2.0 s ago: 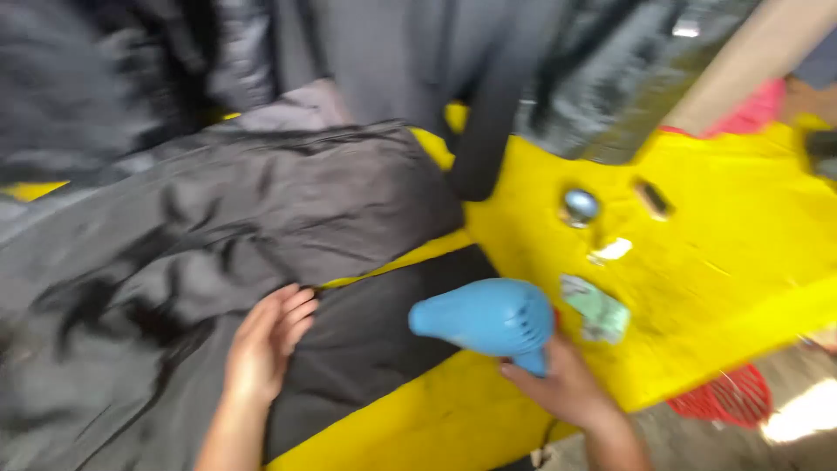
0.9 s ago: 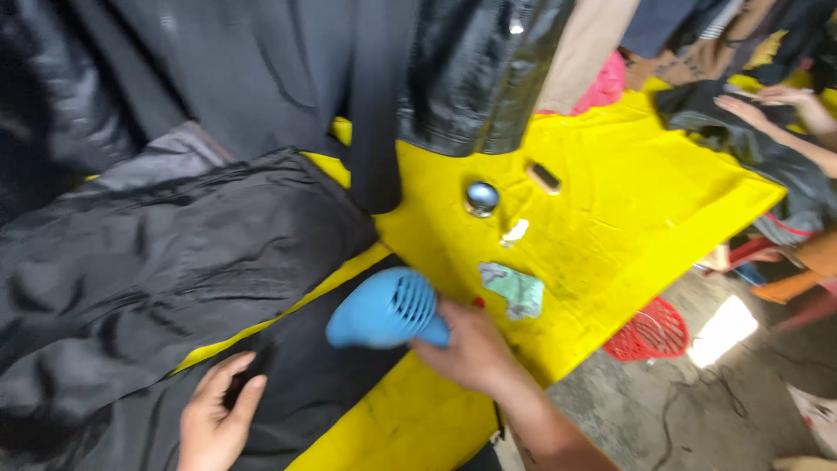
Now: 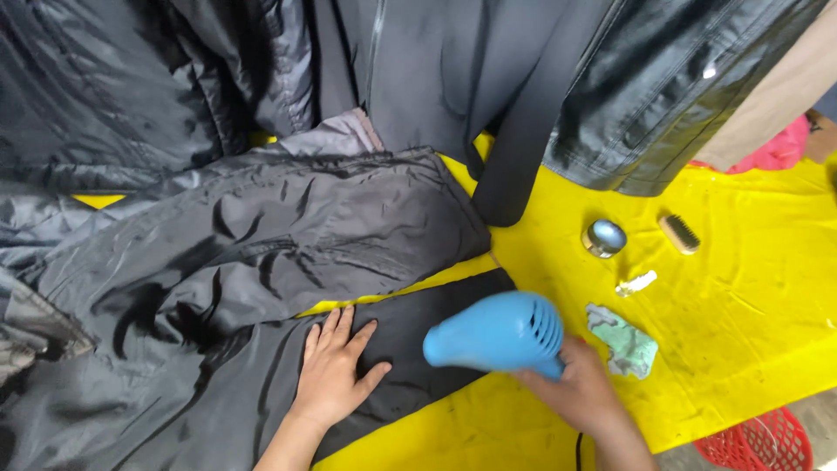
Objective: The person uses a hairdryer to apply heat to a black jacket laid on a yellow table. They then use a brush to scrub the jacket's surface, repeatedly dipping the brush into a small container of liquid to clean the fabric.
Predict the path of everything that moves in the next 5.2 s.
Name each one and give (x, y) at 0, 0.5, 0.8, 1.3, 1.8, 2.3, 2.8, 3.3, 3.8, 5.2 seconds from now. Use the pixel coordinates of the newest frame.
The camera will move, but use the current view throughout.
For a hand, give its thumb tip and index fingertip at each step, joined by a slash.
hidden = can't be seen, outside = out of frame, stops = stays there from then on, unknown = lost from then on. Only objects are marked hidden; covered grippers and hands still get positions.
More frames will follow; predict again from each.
blue hairdryer: (507, 334) (597, 313) (588, 322) (574, 302) (612, 322) (602, 337) (574, 327) (528, 348) (526, 315) (588, 317)
black jacket: (222, 301) (222, 301) (255, 304) (256, 303) (253, 300) (248, 303) (243, 307) (226, 318) (223, 318) (228, 308)
left hand: (390, 363)/(375, 322) (377, 351)/(357, 336) (366, 347)/(360, 350) (369, 345)/(362, 356) (368, 344)/(362, 352) (367, 346)/(363, 352) (366, 345)/(362, 354) (364, 344)/(359, 353) (369, 351)/(363, 346) (376, 354)/(365, 344)
right hand: (515, 369)/(531, 369) (599, 351)/(607, 338) (590, 364)/(594, 350) (571, 340)/(585, 327) (616, 363)/(622, 348) (611, 377)/(618, 372) (582, 367)/(591, 349) (541, 386)/(549, 375) (528, 357)/(549, 332) (595, 357)/(598, 343)

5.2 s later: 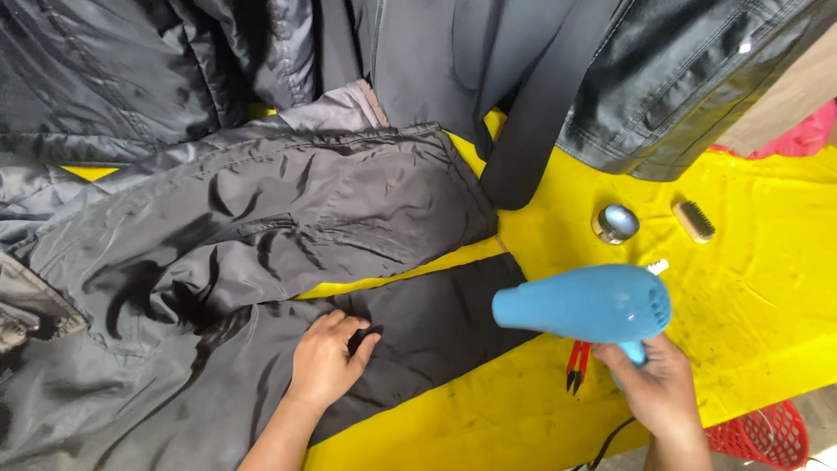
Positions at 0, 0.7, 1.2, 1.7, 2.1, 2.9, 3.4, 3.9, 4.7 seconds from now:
blue hairdryer: (599, 305) (583, 293) (597, 329) (584, 323) (594, 325) (615, 290) (611, 288) (610, 298) (593, 305)
left hand: (377, 336)/(366, 326) (378, 337)/(370, 314) (391, 347)/(379, 308) stops
right hand: (604, 347)/(608, 332) (589, 330)/(596, 319) (606, 369)/(611, 363) (597, 363)/(600, 345) (607, 366)/(609, 342) (611, 328)/(630, 326) (608, 326)/(626, 319) (610, 334)/(634, 343) (597, 346)/(608, 325)

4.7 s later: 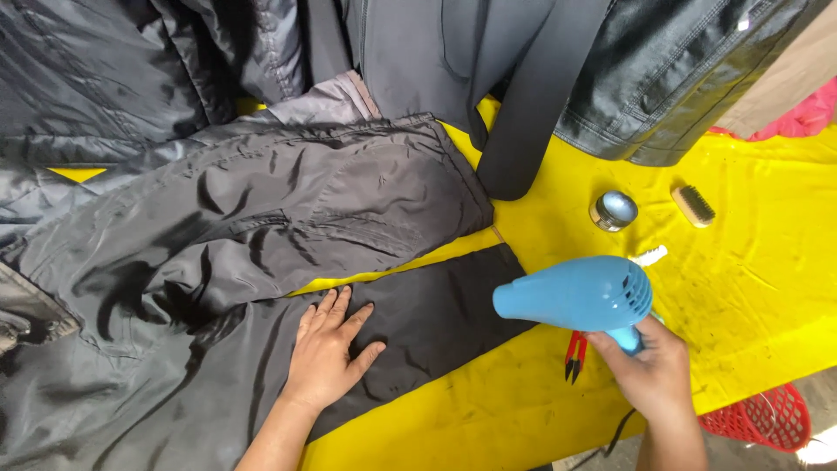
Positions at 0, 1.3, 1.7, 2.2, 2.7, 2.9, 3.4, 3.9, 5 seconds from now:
blue hairdryer: (588, 294) (602, 314) (615, 307) (635, 322) (675, 345) (624, 340) (535, 336) (544, 328) (555, 354)
left hand: (382, 344)/(371, 306) (381, 345)/(370, 307) (383, 345)/(372, 307) (442, 348)/(428, 298) (516, 339)/(504, 288) (465, 365)/(455, 311) (368, 378)/(348, 330) (367, 381)/(350, 336) (372, 383)/(353, 337)
right hand: (594, 335)/(605, 314) (605, 352)/(614, 349) (613, 344)/(636, 349) (623, 358)/(630, 356) (664, 380)/(674, 375) (619, 375)/(627, 377) (545, 377)/(543, 367) (549, 369)/(553, 355) (561, 394)/(568, 386)

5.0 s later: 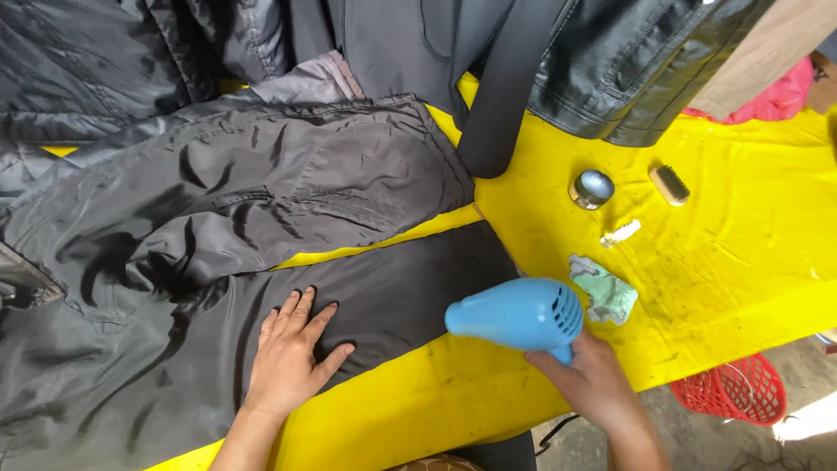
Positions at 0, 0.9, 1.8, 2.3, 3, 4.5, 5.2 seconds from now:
blue hairdryer: (526, 315) (503, 297) (557, 259) (557, 271) (720, 255) (655, 225) (655, 225)
wooden stick brush with cloth tip: (533, 286) (533, 286) (533, 286) (533, 286) (533, 286) (529, 284) (725, 150)
black jacket: (203, 268) (203, 268) (203, 268) (203, 268) (203, 268) (194, 293) (240, 261)
left hand: (351, 347)/(334, 305) (341, 376)/(324, 336) (340, 387)/(322, 346) (340, 382)/(322, 342) (344, 373)/(325, 336) (411, 355)/(414, 312) (458, 314)/(457, 278)
right hand: (530, 351)/(538, 346) (499, 326)/(518, 322) (554, 285)/(567, 264) (556, 303)/(567, 291) (727, 261)/(710, 268) (515, 290)/(526, 264) (653, 197)/(666, 190)

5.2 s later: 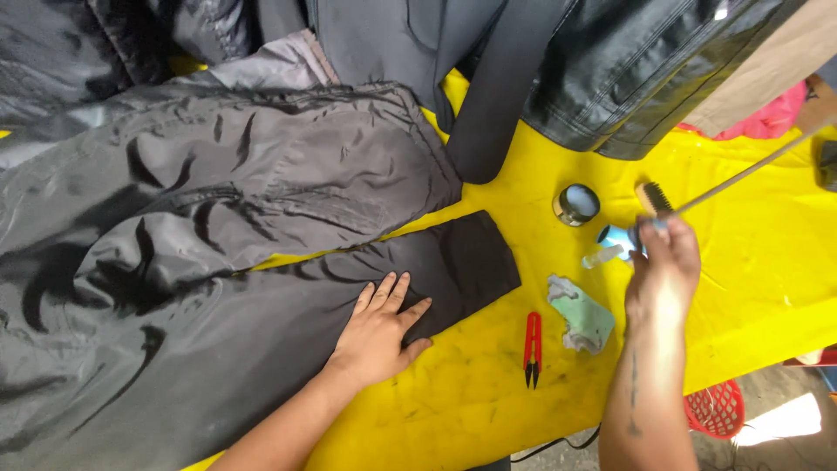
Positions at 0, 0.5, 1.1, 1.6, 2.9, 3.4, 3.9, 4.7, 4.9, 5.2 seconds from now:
wooden stick brush with cloth tip: (726, 184) (660, 169) (642, 173) (656, 182) (464, 264) (440, 272) (389, 309) (448, 275) (361, 321) (439, 269)
black jacket: (183, 275) (185, 271) (185, 271) (185, 271) (146, 304) stops
left hand: (429, 342)/(430, 300) (425, 340)/(423, 302) (425, 337)/(422, 299) (427, 338)/(423, 301) (288, 357)/(265, 309) (294, 358)/(271, 311) stops
right hand: (645, 228)/(659, 221) (594, 171)/(599, 176) (582, 182)/(594, 188) (596, 173)/(605, 178) (412, 267)/(417, 272) (383, 299)/(396, 296) (382, 314)/(384, 305) (409, 283)/(417, 277) (356, 321)/(359, 317) (402, 276)/(411, 270)

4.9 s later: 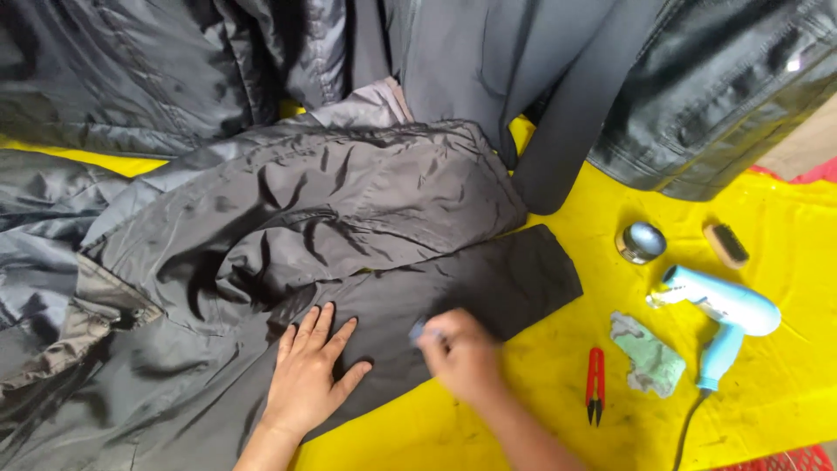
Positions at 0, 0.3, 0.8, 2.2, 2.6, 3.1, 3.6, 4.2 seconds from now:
wooden stick brush with cloth tip: (432, 335) (503, 293) (502, 285) (479, 267) (436, 274) (424, 251) (429, 257) (441, 258)
left hand: (367, 365)/(354, 319) (367, 365)/(354, 321) (367, 367)/(354, 322) (368, 365)/(353, 323) (384, 331)/(359, 289) stops
right hand: (427, 334)/(429, 331) (468, 297)/(476, 292) (464, 295)/(469, 290) (437, 278)/(443, 273) (403, 284)/(413, 277) (383, 273)/(390, 267) (379, 279)/(387, 272) (388, 288)/(392, 282)

